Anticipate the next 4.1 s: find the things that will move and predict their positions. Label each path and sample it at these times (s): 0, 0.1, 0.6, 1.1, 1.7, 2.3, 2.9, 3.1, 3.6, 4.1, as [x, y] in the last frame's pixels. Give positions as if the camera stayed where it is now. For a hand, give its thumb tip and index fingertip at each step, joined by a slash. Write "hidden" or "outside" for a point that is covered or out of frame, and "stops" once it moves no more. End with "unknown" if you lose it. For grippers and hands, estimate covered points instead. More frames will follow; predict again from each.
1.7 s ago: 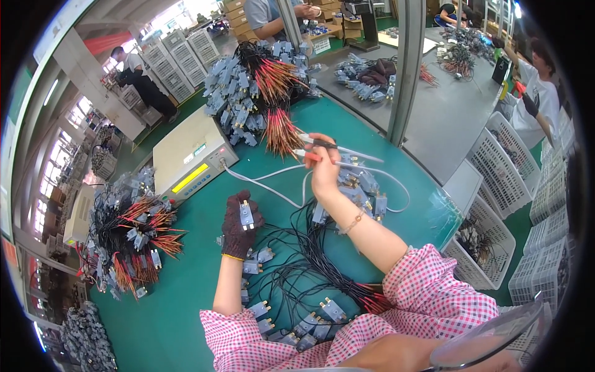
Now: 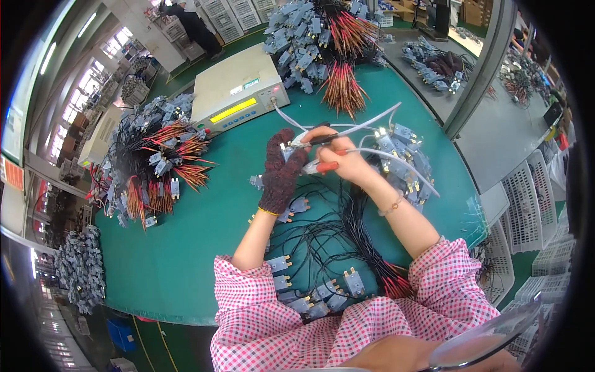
red and black test clips: [319, 153] [320, 154] [315, 155] [315, 151] [363, 112] hidden hidden hidden [359, 105] [431, 85]
dark knit glove with yellow cuff: [451, 65] [451, 65] [451, 65] [451, 65] [451, 65] [451, 65] [438, 55] [434, 52] [167, 181] [201, 231]
left hand: [302, 153]/[290, 133] [302, 153]/[291, 134] [282, 148]/[284, 135] [283, 147]/[288, 133] [283, 193]/[286, 186] [411, 95]/[416, 85] [431, 64]/[427, 55] [442, 49]/[440, 45] [150, 213]/[142, 205] [307, 174]/[306, 158]
right hand: [322, 154]/[306, 144] [322, 153]/[305, 144] [321, 151]/[302, 143] [321, 151]/[306, 141] [366, 109]/[361, 99] [315, 153]/[314, 147] [356, 159]/[356, 153] [336, 151]/[336, 146] [358, 102]/[355, 92] [435, 85]/[424, 63]

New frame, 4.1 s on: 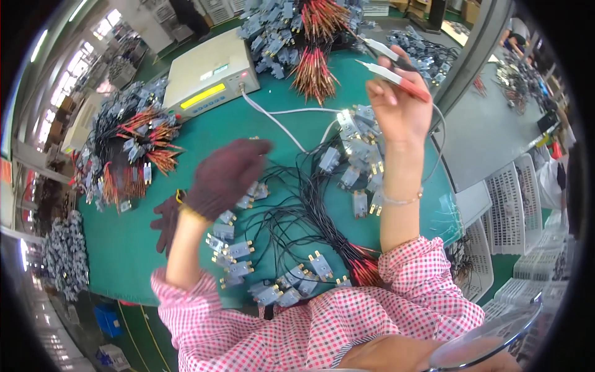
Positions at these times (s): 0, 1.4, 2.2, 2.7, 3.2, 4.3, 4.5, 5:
red and black test clips: [398, 71] [462, 91] [433, 86] [274, 138] [264, 141] [260, 145] [266, 141] [440, 105]
gray wired switch with brass terminals: hidden [258, 123] [233, 184] [240, 148] [239, 156] [241, 162] [242, 160] hidden
left hand: [257, 163]/[258, 146] [267, 144]/[282, 116] [238, 198]/[246, 163] [245, 148]/[238, 121] [219, 147]/[219, 127] [226, 148]/[225, 128] [220, 148]/[219, 130] [284, 180]/[295, 169]
right hand: [403, 70]/[391, 47] [468, 85]/[457, 59] [421, 72]/[409, 43] [276, 134]/[256, 122] [271, 142]/[250, 126] [262, 147]/[244, 139] [269, 141]/[248, 129] [448, 93]/[441, 56]

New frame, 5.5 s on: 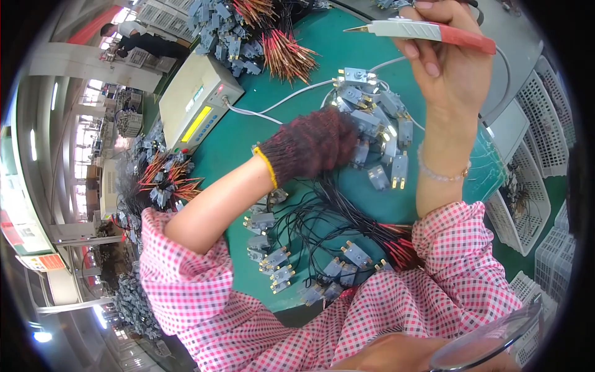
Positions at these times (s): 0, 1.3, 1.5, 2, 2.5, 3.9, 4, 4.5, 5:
red and black test clips: [435, 30] [247, 189] [249, 200] [250, 205] [248, 202] [380, 11] [389, 6] [355, 17] [298, 57]
gray wired switch with brass terminals: hidden [236, 205] [236, 211] [248, 216] [248, 219] hidden hidden hidden hidden
gray wired switch with brass terminals: hidden hidden hidden hidden hidden hidden hidden [350, 116] [251, 167]
left hand: [339, 150]/[342, 139] [247, 201]/[219, 180] [243, 205]/[212, 191] [229, 212]/[211, 197] [220, 221]/[216, 197] [355, 133]/[367, 108] [354, 132]/[366, 108] [342, 134]/[347, 103] [269, 169]/[263, 147]
right hand: [433, 13]/outside [254, 183]/[223, 178] [255, 197]/[227, 194] [256, 198]/[235, 204] [253, 193]/[231, 199] outside outside [398, 11]/outside [303, 49]/[263, 29]

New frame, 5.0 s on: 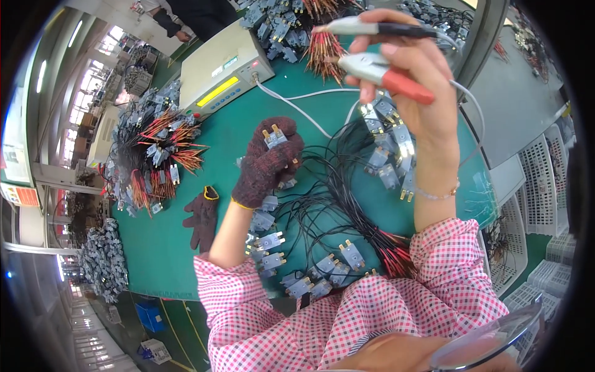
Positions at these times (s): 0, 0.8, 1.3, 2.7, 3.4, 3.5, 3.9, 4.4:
red and black test clips: [383, 54] [298, 143] [292, 143] [542, 163] [546, 185] [553, 162] [338, 94] [297, 133]
gray wired switch with brass terminals: [277, 142] [278, 149] [278, 149] [306, 201] hidden hidden hidden hidden
gray wired switch with brass terminals: hidden hidden hidden hidden [400, 95] [380, 81] [246, 142] [243, 162]
left hand: [297, 149]/[293, 127] [289, 150]/[282, 130] [289, 149]/[282, 132] [293, 212]/[295, 196] [390, 106]/[396, 90] [378, 98]/[382, 80] [240, 112]/[250, 109] [237, 173]/[243, 137]
right hand: [391, 49]/[360, 18] [311, 152]/[278, 138] [300, 141]/[279, 138] unknown

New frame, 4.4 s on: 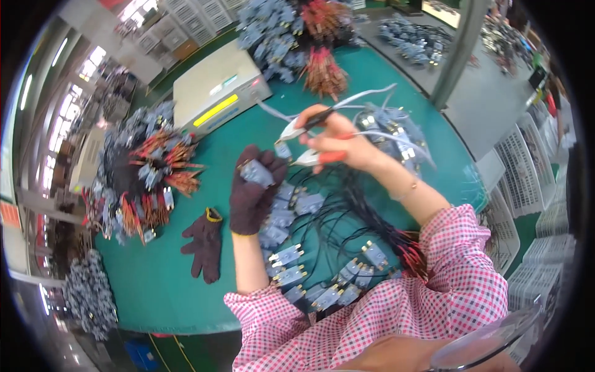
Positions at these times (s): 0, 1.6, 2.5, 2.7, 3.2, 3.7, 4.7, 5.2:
red and black test clips: [314, 140] [295, 164] [301, 159] [301, 158] [302, 162] stops
gray wired switch with brass terminals: [258, 174] [272, 169] [278, 163] [277, 163] [273, 164] stops
left hand: [255, 184]/[254, 150] [267, 170]/[264, 145] [277, 169]/[267, 143] [276, 169]/[267, 142] [270, 168]/[264, 142] stops
right hand: [309, 143]/[297, 126] [299, 170]/[285, 155] [309, 159]/[291, 152] [311, 158]/[292, 150] [313, 159]/[290, 152] [315, 158]/[291, 152] [312, 157]/[291, 145] [304, 163]/[287, 147]

